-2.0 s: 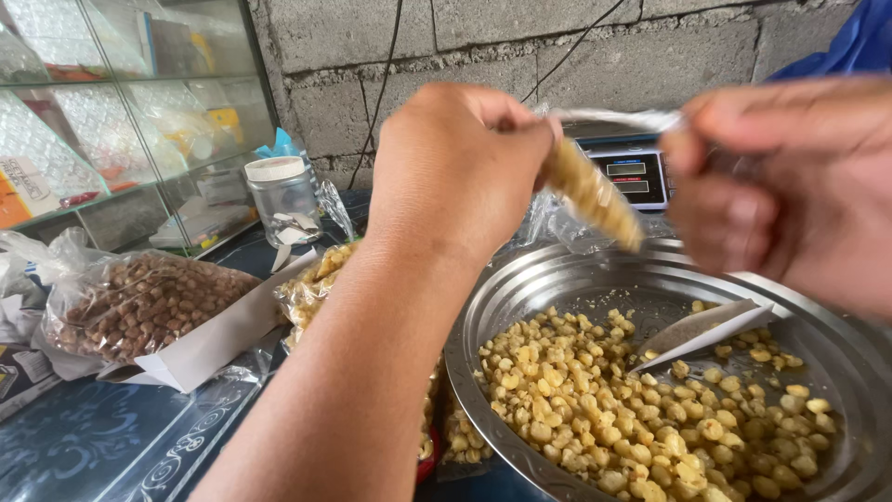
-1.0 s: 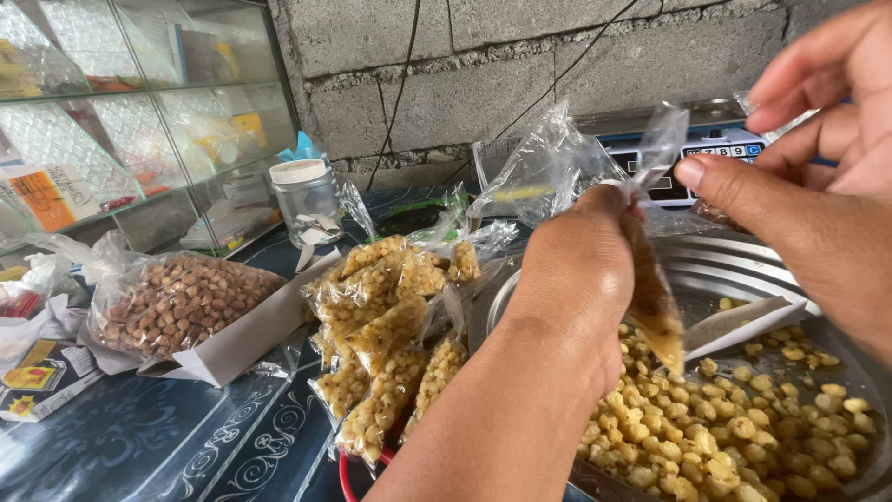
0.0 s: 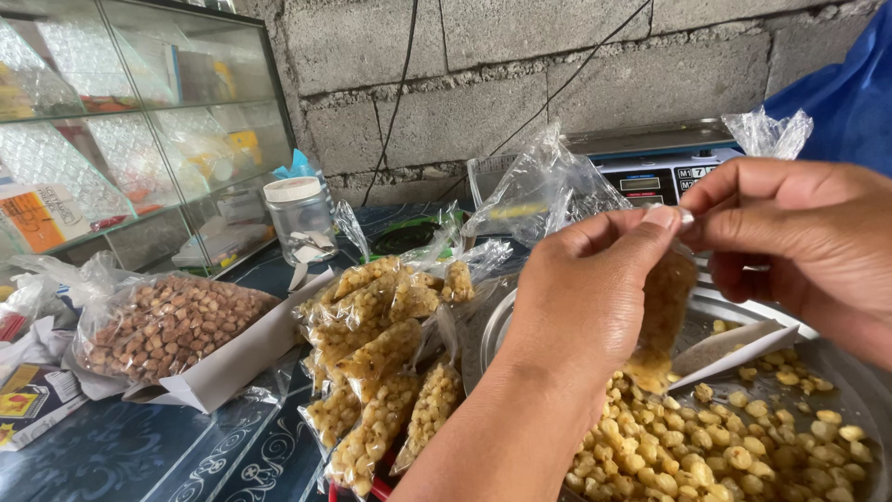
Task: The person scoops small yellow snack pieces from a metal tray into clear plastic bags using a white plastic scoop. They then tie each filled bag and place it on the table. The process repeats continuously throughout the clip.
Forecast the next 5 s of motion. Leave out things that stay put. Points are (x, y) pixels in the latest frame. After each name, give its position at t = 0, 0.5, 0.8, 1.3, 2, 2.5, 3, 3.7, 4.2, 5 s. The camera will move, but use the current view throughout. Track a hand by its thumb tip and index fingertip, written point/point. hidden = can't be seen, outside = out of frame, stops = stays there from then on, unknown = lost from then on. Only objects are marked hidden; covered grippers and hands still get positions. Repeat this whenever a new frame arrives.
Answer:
small filled clear snack bag: (661, 315) (675, 303) (678, 318) (702, 316) (716, 400) (701, 408) (540, 285) (482, 307) (446, 321) (446, 321)
left hand: (659, 215)/(675, 240) (680, 278)/(675, 270) (623, 241)/(646, 237) (658, 231)/(677, 236) (750, 232)/(798, 313) (734, 269)/(774, 330) (573, 276)/(570, 298) (499, 235)/(515, 239) (793, 320)/(780, 331) (785, 325)/(782, 337)
right hand: (690, 221)/(675, 220) (709, 253)/(698, 248) (687, 261)/(674, 245) (716, 175)/(695, 191) (782, 124)/(771, 145) (759, 131)/(743, 154) (818, 151)/(781, 166) (852, 177)/(818, 186) outside outside

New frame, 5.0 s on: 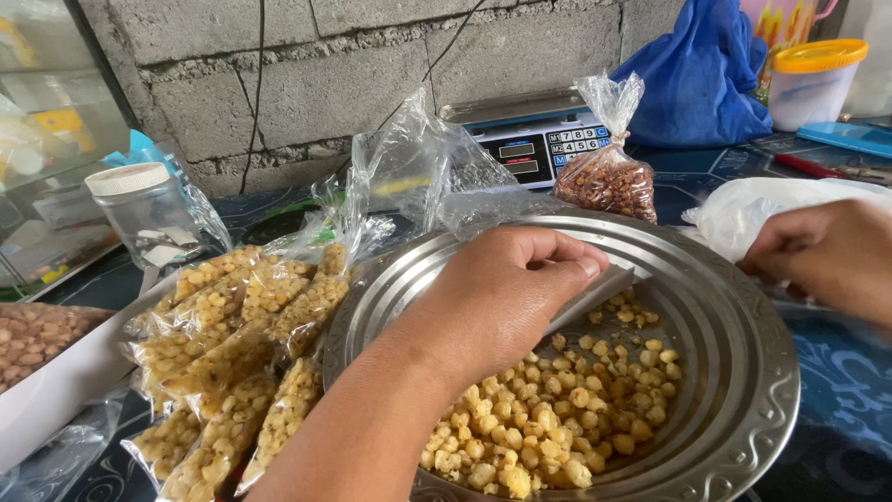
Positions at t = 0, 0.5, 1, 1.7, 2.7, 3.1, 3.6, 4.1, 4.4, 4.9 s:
narrow clear plastic bag: (780, 290) (821, 144) (607, 76) (447, 234) (460, 287) (477, 334) (471, 351) (472, 347) (475, 353) (465, 355)
left hand: (595, 266)/(599, 277) (568, 253)/(570, 271) (497, 149)/(587, 219) (422, 189)/(471, 217) (445, 229)/(441, 253) (444, 211)/(450, 248) (440, 213)/(459, 245) (446, 204)/(466, 246) (453, 205)/(468, 244) (449, 216)/(454, 273)
right hand: (753, 272)/(757, 276) (840, 121)/(833, 117) (635, 88)/(665, 81) (504, 160)/(483, 188) (469, 230)/(478, 264) (483, 227)/(497, 269) (483, 225)/(497, 263) (478, 214)/(495, 263) (488, 214)/(507, 262) (499, 227)/(506, 263)

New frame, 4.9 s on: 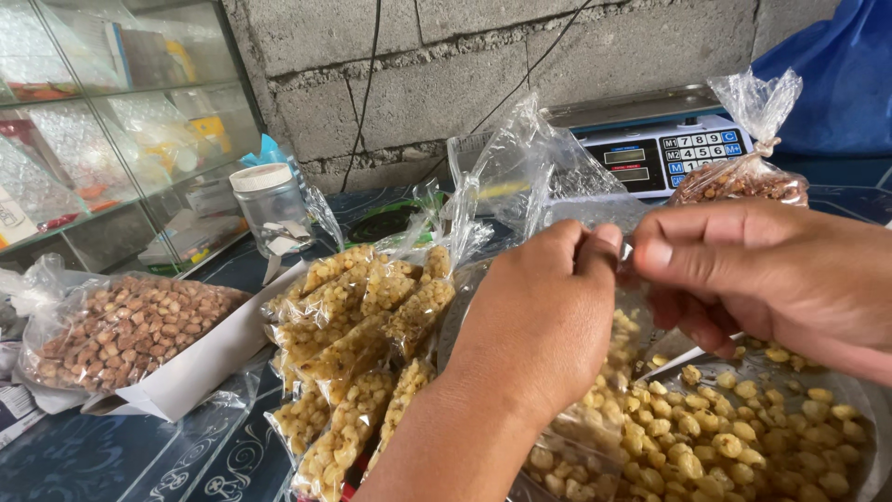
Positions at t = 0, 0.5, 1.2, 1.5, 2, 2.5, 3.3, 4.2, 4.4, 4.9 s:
narrow clear plastic bag: (602, 383) (588, 367) (566, 377) (565, 395) (567, 374) (412, 381) (544, 402) (421, 369) (405, 381) (437, 426)
white folded scoop: (676, 354) (676, 354) (676, 354) (676, 354) (676, 354) (676, 354) (676, 354) (676, 354) (676, 354) (725, 362)
left hand: (603, 231)/(595, 292) (637, 242)/(614, 309) (635, 272)/(616, 303) (639, 293)/(599, 326) (622, 259)/(601, 317) (496, 312)/(489, 347) (637, 317)/(608, 337) (462, 256)/(488, 310) (439, 264)/(461, 322) (481, 322)/(499, 376)
right hand: (644, 244)/(646, 284) (672, 232)/(667, 272) (679, 234)/(675, 270) (671, 256)/(660, 264) (678, 238)/(674, 267) (689, 249)/(682, 257) (668, 258)/(667, 272) (760, 244)/(768, 240) (765, 278)/(761, 259) (763, 338)/(767, 322)

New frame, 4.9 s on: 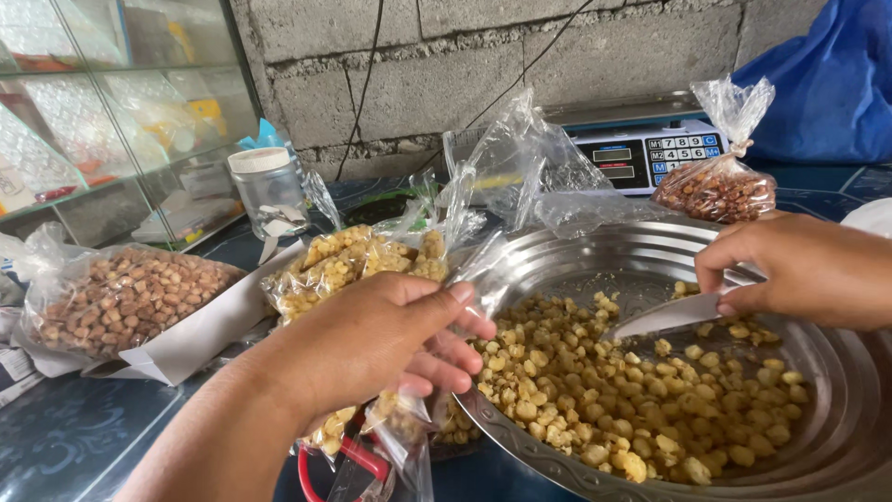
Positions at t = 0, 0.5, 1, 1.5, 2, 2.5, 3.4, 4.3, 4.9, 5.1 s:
narrow clear plastic bag: (425, 376) (537, 372) (487, 371) (527, 341) (470, 343) (481, 340) (509, 369) (473, 341) (494, 353) (505, 358)
white folded scoop: (673, 314) (776, 271) (730, 364) (627, 340) (664, 209) (645, 207) (586, 208) (622, 292) (622, 268) (651, 184)
left hand: (468, 284)/(483, 336) (574, 293)/(580, 349) (526, 295)/(505, 352) (555, 230)/(567, 288) (527, 267)/(520, 304) (557, 274)/(544, 304) (598, 275)/(575, 273) (501, 271)/(497, 266) (528, 277)/(535, 276) (545, 289)/(548, 290)
right hand: (721, 317)/(725, 303) (844, 240)/(820, 226) (782, 349)/(766, 331) (669, 336)/(661, 328) (738, 194)/(727, 182) (721, 178)/(708, 166) (632, 160)/(617, 157) (657, 279)/(651, 275) (692, 253)/(681, 250) (720, 169)/(707, 161)

